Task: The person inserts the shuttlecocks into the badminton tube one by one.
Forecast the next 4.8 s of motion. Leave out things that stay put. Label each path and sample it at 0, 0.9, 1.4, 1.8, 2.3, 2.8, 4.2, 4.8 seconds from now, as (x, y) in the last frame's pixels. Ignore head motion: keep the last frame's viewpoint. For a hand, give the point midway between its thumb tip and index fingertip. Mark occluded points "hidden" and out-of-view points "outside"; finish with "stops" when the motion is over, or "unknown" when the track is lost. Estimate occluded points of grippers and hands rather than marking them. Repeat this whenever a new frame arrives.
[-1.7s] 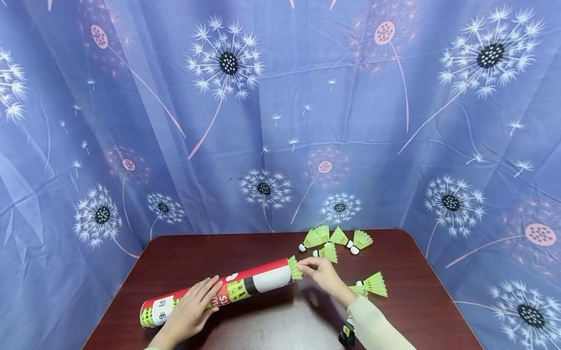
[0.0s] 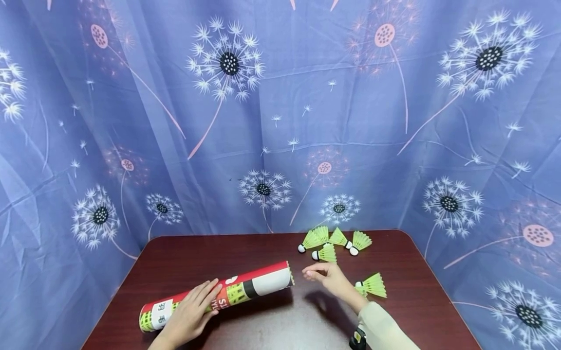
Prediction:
yellow-green shuttlecock: (373, 285) (373, 285) (373, 285) (371, 285) (371, 284) (373, 279) (326, 264) (303, 263)
right hand: (308, 273) (368, 268) (385, 276) (384, 281) (384, 281) (386, 274) (337, 258) (315, 258)

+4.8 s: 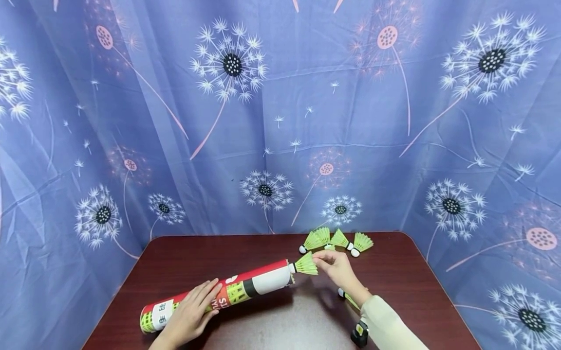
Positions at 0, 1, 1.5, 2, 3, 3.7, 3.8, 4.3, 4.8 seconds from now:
yellow-green shuttlecock: (304, 264) (296, 269) (296, 270) (293, 272) hidden hidden hidden hidden hidden
right hand: (316, 260) (303, 265) (300, 267) (295, 271) (338, 265) (376, 286) (376, 289) (368, 291) (365, 293)

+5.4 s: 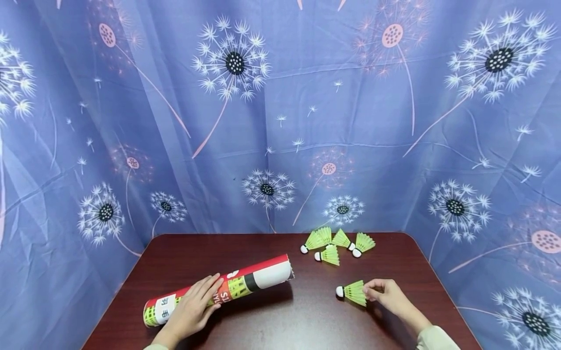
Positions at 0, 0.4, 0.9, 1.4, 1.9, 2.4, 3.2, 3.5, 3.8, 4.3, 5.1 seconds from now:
yellow-green shuttlecock: (352, 292) (344, 281) (330, 270) (318, 262) (303, 262) (301, 265) (298, 267) hidden hidden hidden hidden
right hand: (366, 290) (358, 281) (345, 271) (332, 262) (315, 261) (306, 262) (301, 267) (299, 270) (299, 268) (325, 254) (339, 254)

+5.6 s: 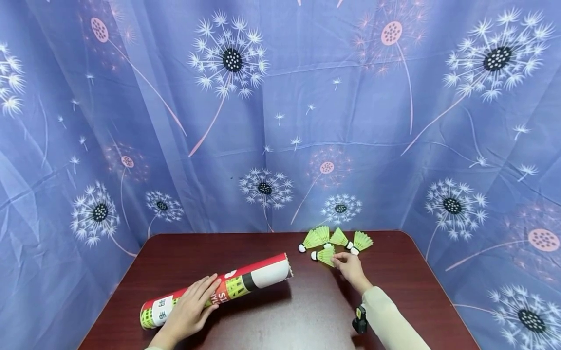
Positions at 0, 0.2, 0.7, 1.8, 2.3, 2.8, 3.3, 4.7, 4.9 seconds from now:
yellow-green shuttlecock: (324, 256) (325, 257) (327, 259) (317, 259) (305, 262) (299, 264) (297, 268) hidden hidden
right hand: (335, 259) (336, 259) (340, 260) (330, 259) (317, 260) (307, 263) (302, 267) (295, 273) (300, 269)

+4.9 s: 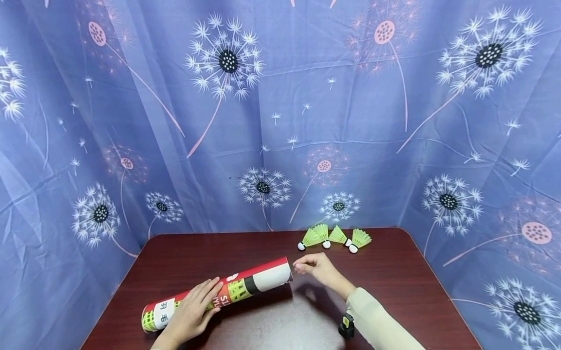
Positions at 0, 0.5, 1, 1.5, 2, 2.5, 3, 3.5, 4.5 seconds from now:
yellow-green shuttlecock: (359, 239) (359, 239) (359, 239) (359, 239) (359, 239) (356, 248) (358, 251) (357, 253) (316, 255)
right hand: (299, 267) (331, 250) (361, 235) (373, 233) (372, 238) (368, 249) (369, 252) (369, 254) (328, 256)

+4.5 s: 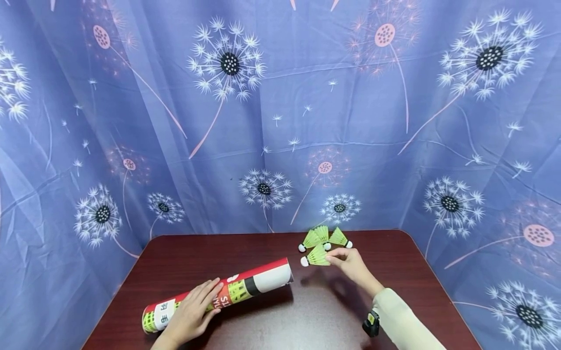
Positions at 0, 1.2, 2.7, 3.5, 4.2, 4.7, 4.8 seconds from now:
yellow-green shuttlecock: (316, 257) (295, 266) hidden hidden hidden hidden hidden
right hand: (329, 258) (301, 268) (294, 273) (316, 255) (325, 241) (321, 246) (320, 249)

